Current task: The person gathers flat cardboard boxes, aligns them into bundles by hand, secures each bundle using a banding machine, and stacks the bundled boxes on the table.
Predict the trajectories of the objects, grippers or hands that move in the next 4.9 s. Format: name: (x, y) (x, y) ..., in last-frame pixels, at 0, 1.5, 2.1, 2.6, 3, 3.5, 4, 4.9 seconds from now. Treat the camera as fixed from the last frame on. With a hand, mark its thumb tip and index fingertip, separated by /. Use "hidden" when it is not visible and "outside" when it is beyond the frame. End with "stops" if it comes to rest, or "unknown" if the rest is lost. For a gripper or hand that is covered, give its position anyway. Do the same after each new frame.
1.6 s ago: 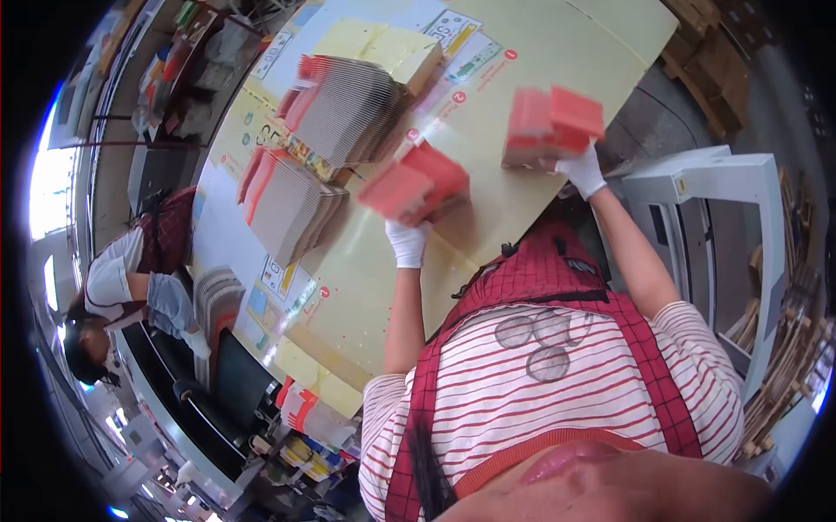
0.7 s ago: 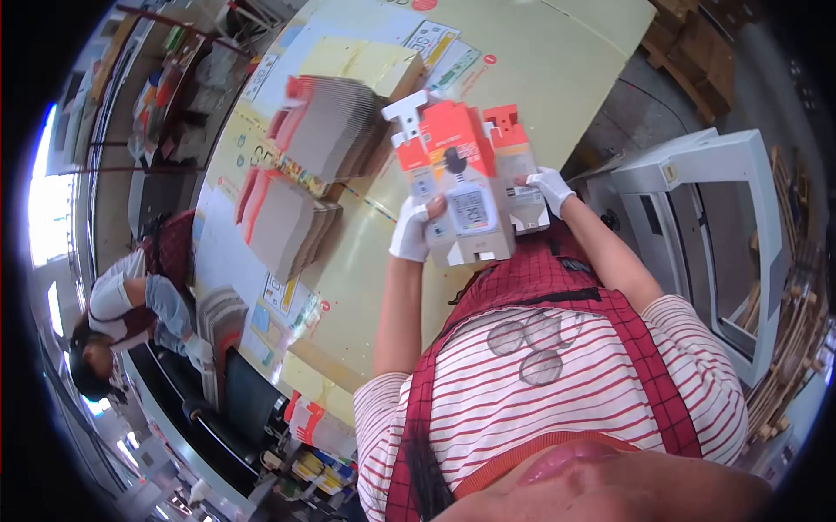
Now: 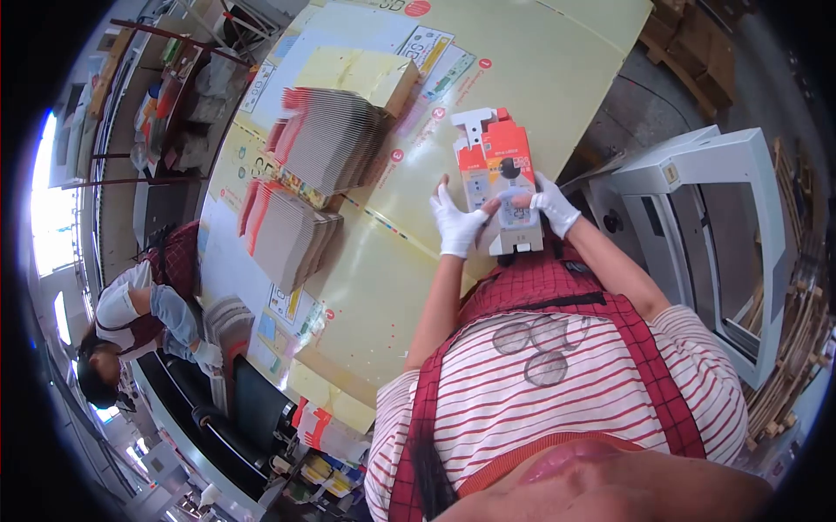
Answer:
bundle of flat red and grey cardboard boxes: (500, 183) (457, 166) (424, 203) (421, 204) (424, 203) (424, 204) (422, 204) (416, 174)
left hand: (492, 203)/(459, 182) (459, 214)/(416, 157) (390, 241)/(387, 236) (398, 238)/(392, 232) (399, 229)/(397, 221) (395, 226)/(394, 222) (394, 237)/(390, 232) (357, 169)/(371, 161)
right hand: (513, 207)/(514, 173) (478, 167)/(465, 147) (462, 184)/(417, 150) (464, 185)/(418, 149) (466, 183)/(418, 147) (471, 182)/(417, 146) (468, 187)/(416, 148) (452, 155)/(410, 120)

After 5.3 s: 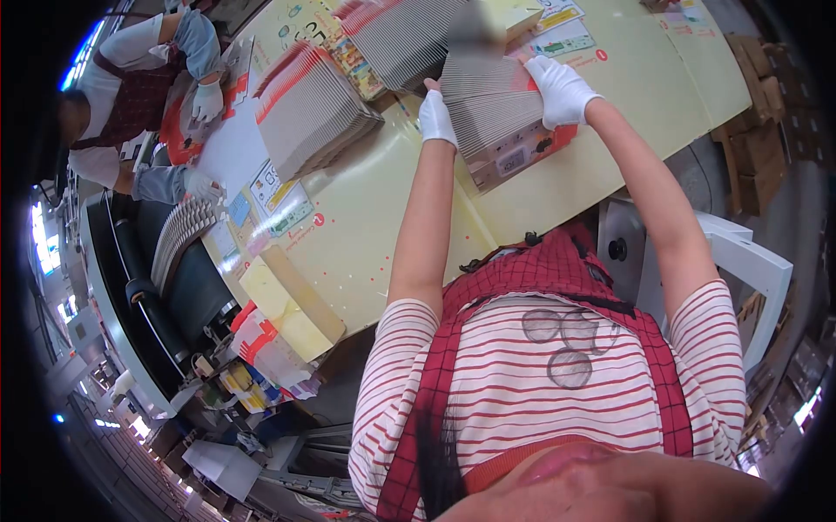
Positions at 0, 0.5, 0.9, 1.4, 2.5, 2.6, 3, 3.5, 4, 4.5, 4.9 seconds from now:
bundle of flat red and grey cardboard boxes: (500, 115) (489, 109) (524, 137) (556, 155) (560, 189) (597, 218) (674, 348) (709, 302) stops
left hand: (425, 79)/(453, 76) (537, 124)/(529, 75) (531, 150)/(513, 114) (526, 184)/(496, 128) (519, 191)/(518, 147) (550, 222)/(558, 184) (652, 324)/(649, 314) (699, 273)/(688, 250) (696, 269)/(681, 239) (699, 271)/(684, 243) (700, 275)/(686, 245)
right hand: (549, 119)/(525, 57) (550, 120)/(529, 68) (543, 138)/(526, 103) (551, 201)/(552, 135) (560, 265)/(571, 234) (570, 264)/(588, 227) (640, 352)/(642, 334) (692, 300)/(678, 294) (695, 298)/(686, 292) stops

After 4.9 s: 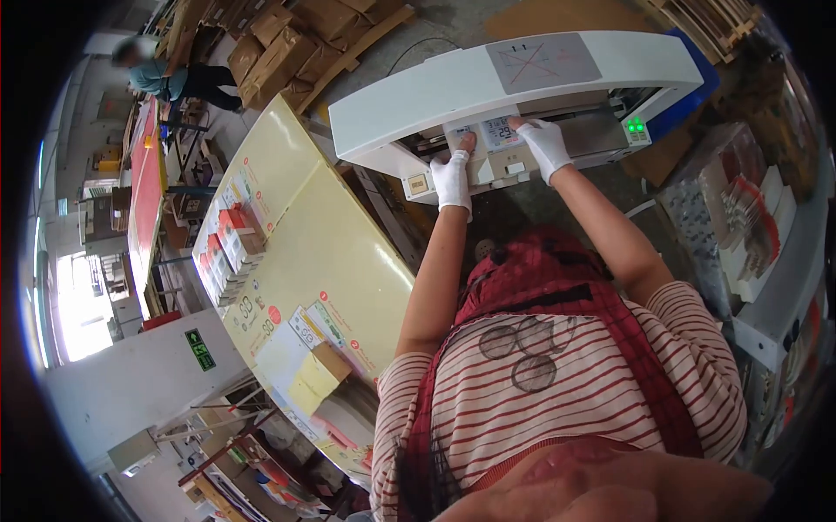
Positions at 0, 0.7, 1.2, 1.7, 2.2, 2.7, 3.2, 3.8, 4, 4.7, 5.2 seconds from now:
bundle of flat red and grey cardboard boxes: (491, 144) (461, 305) (363, 392) (313, 315) (228, 211) (234, 220) hidden hidden hidden hidden hidden
bundle of flat red and grey cardboard boxes: (409, 466) (409, 466) (410, 465) (415, 463) (452, 458) (391, 396) (430, 374) (426, 385) (434, 376) (442, 361) (452, 394)
left hand: (470, 137)/(451, 149) (506, 324)/(473, 301) (411, 491)/(425, 508) (404, 462)/(411, 486) (446, 462)/(453, 472) (405, 435)/(370, 445) (448, 406)/(405, 423) (432, 432)/(421, 413) (444, 428)/(430, 409) (448, 445)/(446, 424) (440, 438)/(446, 440)
right hand: (508, 119)/(508, 125) (509, 293)/(481, 244) (407, 317)/(358, 307) (346, 261)/(353, 257) (247, 188)/(258, 177) (373, 251)/(353, 241) (353, 337)/(360, 333) (411, 396)/(416, 384) (419, 405)/(407, 384) (395, 346)/(413, 335) (440, 400)/(431, 387)

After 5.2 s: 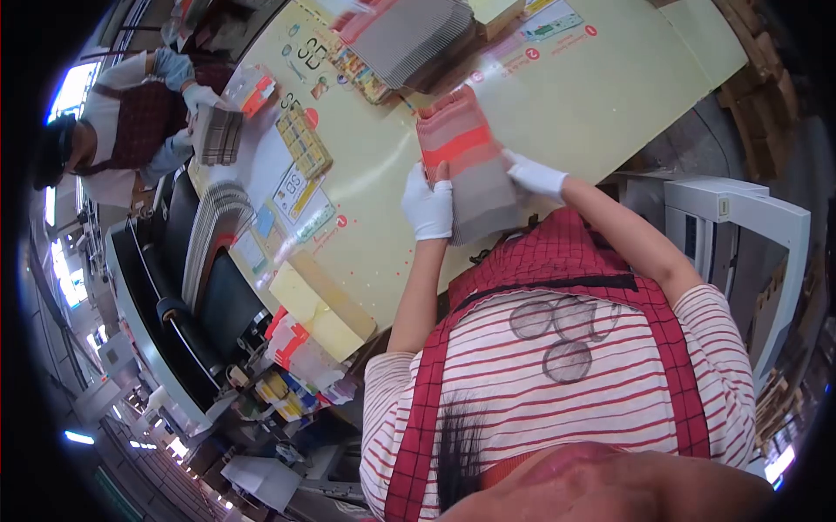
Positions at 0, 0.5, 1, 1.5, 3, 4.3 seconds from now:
bundle of flat red and grey cardboard boxes: (466, 167) (452, 169) (530, 151) (563, 132) (528, 118) (494, 152)
left hand: (444, 167)/(424, 171) (467, 182)/(416, 159) (511, 214)/(479, 142) (538, 147)/(543, 130) (535, 130)/(487, 116) (480, 164)/(466, 148)
right hand: (498, 164)/(493, 146) (480, 193)/(480, 150) (549, 210)/(525, 147) (575, 145)/(599, 104) (539, 146)/(560, 109) (613, 137)/(603, 117)

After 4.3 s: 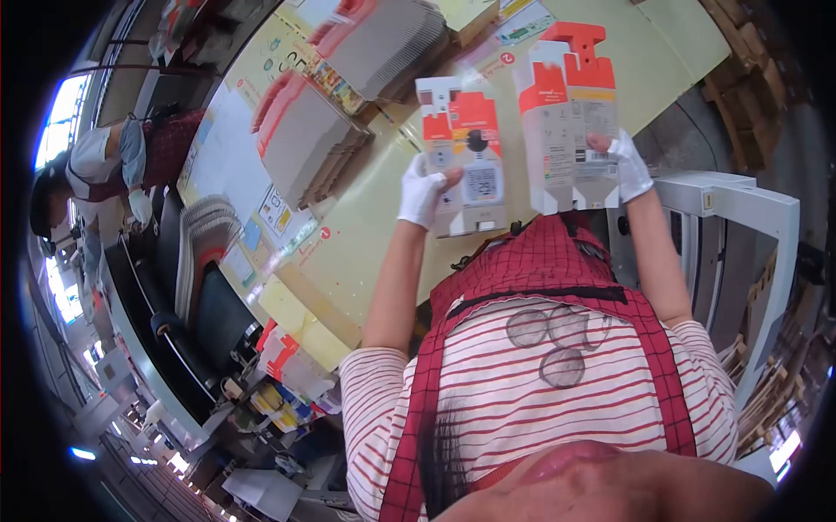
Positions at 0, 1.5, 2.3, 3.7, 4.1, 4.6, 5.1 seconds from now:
bundle of flat red and grey cardboard boxes: (470, 159) (520, 142) (491, 169) (505, 154) (511, 159) (678, 338) (710, 260)
left hand: (457, 172)/(443, 156) (511, 155)/(480, 140) (488, 200)/(449, 151) (483, 213)/(475, 164) (508, 211)/(513, 182) (672, 332)/(668, 319) (717, 249)/(709, 238)
right hand: (590, 138)/(580, 117) (534, 156)/(532, 135) (516, 200)/(502, 165) (526, 216)/(528, 141) (552, 217)/(571, 147) (672, 348)/(668, 334) (722, 276)/(709, 273)

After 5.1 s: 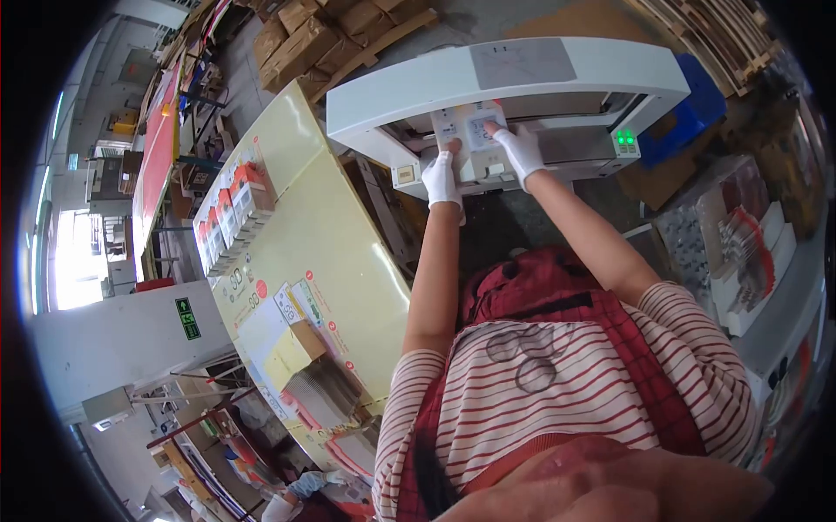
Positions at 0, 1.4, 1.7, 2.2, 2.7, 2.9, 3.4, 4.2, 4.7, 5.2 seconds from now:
bundle of flat red and grey cardboard boxes: (473, 141) (475, 143) (485, 137) (353, 318) (338, 358) (333, 351) (288, 197) (237, 197) (248, 196) (248, 196)
bundle of flat red and grey cardboard boxes: (355, 448) (355, 448) (355, 448) (355, 448) (353, 454) (347, 449) (389, 442) (402, 405) (388, 405) (367, 393)
left hand: (452, 143)/(451, 142) (448, 141)/(449, 143) (472, 139)/(474, 140) (419, 334)/(405, 321) (355, 453)/(364, 475) (349, 432)/(353, 460) (400, 440)/(407, 461) (428, 400)/(423, 441) (418, 398)/(402, 426) (412, 403)/(387, 415)
right hand: (484, 125)/(496, 127) (483, 127)/(486, 133) (501, 115)/(499, 121) (410, 304)/(375, 254) (379, 319)/(334, 311) (375, 319)/(350, 310) (306, 176)/(309, 177) (250, 185)/(264, 182) (198, 315)/(224, 350) (276, 492)/outside

